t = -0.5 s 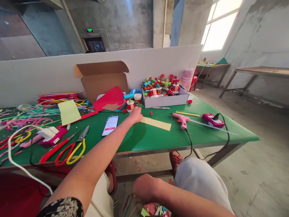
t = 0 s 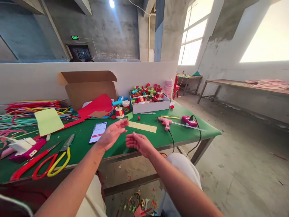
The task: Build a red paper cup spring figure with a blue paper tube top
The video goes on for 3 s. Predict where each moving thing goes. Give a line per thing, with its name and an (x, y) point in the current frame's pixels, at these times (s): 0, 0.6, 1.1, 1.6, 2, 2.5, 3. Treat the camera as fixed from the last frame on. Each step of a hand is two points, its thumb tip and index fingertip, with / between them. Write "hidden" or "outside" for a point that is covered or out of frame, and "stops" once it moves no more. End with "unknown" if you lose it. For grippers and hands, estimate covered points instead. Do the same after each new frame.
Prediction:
small green paper piece: (130, 116) (137, 131) (130, 134) (129, 134) (129, 138) (151, 113) (147, 117)
left hand: (127, 127)/(129, 118) (130, 135)/(132, 135) (132, 137)/(129, 137) (129, 133)/(125, 137) (129, 134)/(124, 138) (128, 123)/(128, 125) (139, 120)/(142, 119)
right hand: (132, 131)/(127, 138) (138, 126)/(140, 130) (129, 136)/(133, 138) (129, 134)/(134, 137) (129, 138)/(134, 140) (151, 114)/(151, 112) (151, 116)/(150, 113)

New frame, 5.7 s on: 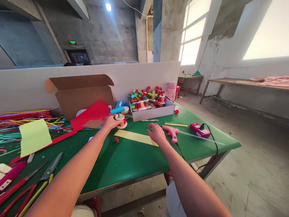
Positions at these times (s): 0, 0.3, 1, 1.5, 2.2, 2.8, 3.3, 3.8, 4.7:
red paper cup spring figure with blue tube top: (121, 119) (125, 120) (137, 123) (133, 122) stops
right hand: (149, 129)/(148, 127) (149, 130)/(149, 128) (149, 131)/(148, 129) (140, 131)/(138, 135) (137, 136)/(133, 138) (131, 143)/(129, 147) (125, 153)/(125, 158) (122, 159)/(123, 164) (119, 165)/(120, 168)

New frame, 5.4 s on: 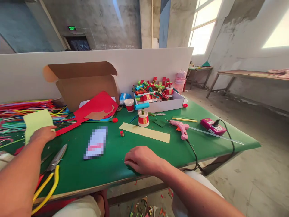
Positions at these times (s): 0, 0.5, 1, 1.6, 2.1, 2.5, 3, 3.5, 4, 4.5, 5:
wide yellow paper sheet: (38, 123) (42, 123) (36, 115) (150, 171) (136, 182) (138, 163) (146, 160) (147, 163) (147, 162) (150, 168) (142, 175)
red paper strip: (65, 130) (68, 129) (53, 103) (164, 190) (155, 191) (143, 199) (140, 199) (137, 207) (134, 213) (140, 214) (144, 204)
left hand: (56, 130)/(58, 130) (57, 136)/(53, 131) (39, 116)/(39, 118) (137, 175)/(148, 167) (137, 176)/(140, 176) (129, 172)/(130, 173) (129, 170)/(130, 171) (126, 167)/(128, 170) (122, 168)/(125, 170) (130, 170)/(135, 167) (129, 168)/(136, 164)
right hand: (127, 162)/(130, 165) (126, 162)/(128, 166) (127, 159)/(127, 163) (139, 152)/(134, 147) (137, 141)/(131, 144) (143, 133)/(138, 133) (150, 130)/(149, 128) (160, 130)/(161, 129) (168, 124)/(172, 127) (157, 131)/(157, 128) (149, 140)/(149, 136)

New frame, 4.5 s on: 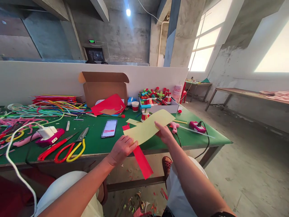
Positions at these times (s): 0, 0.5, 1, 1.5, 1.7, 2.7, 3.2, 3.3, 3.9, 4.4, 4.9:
wide yellow paper sheet: (149, 126) (144, 130) (145, 131) (151, 124) (151, 125) (133, 146) (139, 136) (140, 135) (141, 129) stops
red paper strip: (140, 157) (142, 158) (147, 152) (138, 157) (140, 158) (118, 134) (113, 133) (112, 132) (122, 133) (150, 131) (139, 133)
left hand: (134, 142)/(137, 142) (133, 143)/(137, 142) (137, 144)/(138, 145) (133, 143)/(135, 145) (134, 144)/(139, 144) (129, 136)/(124, 138) (118, 127)/(118, 130) (118, 126)/(118, 129) (123, 126)/(123, 128) (125, 127)/(126, 129) (142, 143)/(145, 142)
right hand: (154, 122)/(154, 121) (148, 128)/(148, 126) (145, 130)/(145, 130) (152, 125)/(152, 122) (153, 125)/(153, 123) (136, 136)/(135, 138) (141, 137)/(141, 136) (144, 135)/(144, 130) (132, 137)/(132, 139) (155, 129)/(156, 134) (146, 134)/(147, 136)

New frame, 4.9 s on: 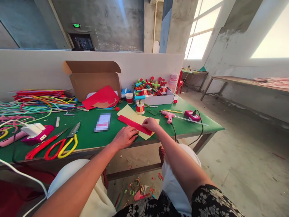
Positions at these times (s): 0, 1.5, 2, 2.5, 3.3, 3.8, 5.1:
wide yellow paper sheet: (134, 118) (138, 123) (109, 118) (70, 112) stops
red paper strip: (135, 125) (146, 114) (146, 121) (141, 121) (132, 135) (132, 135) (142, 117)
left hand: (137, 135)/(140, 134) (123, 111)/(123, 107) unknown
right hand: (141, 125)/(142, 127) (150, 113)/(152, 114) (144, 117)/(143, 117) (147, 126)/(139, 125) (145, 137)/(143, 134) (148, 127)/(148, 128) (138, 118)/(137, 123)

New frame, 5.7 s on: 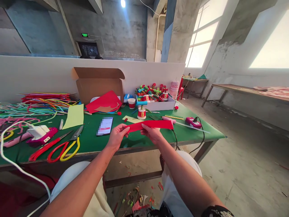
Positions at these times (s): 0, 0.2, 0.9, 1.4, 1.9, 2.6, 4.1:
red paper strip: (147, 125) (149, 122) (151, 123) (151, 137) (147, 138) (146, 137) (141, 135)
left hand: (132, 127)/(129, 129) (132, 128)/(129, 129) (132, 128)/(134, 128) (132, 134)/(132, 135) (129, 139)/(128, 141) (126, 137)/(126, 138) (129, 127)/(129, 129)
right hand: (140, 123)/(141, 125) (139, 124)/(139, 127) (140, 122)/(142, 124) (134, 141)/(136, 136) (135, 139)/(136, 141) (133, 137)/(134, 137) (132, 131)/(134, 133)

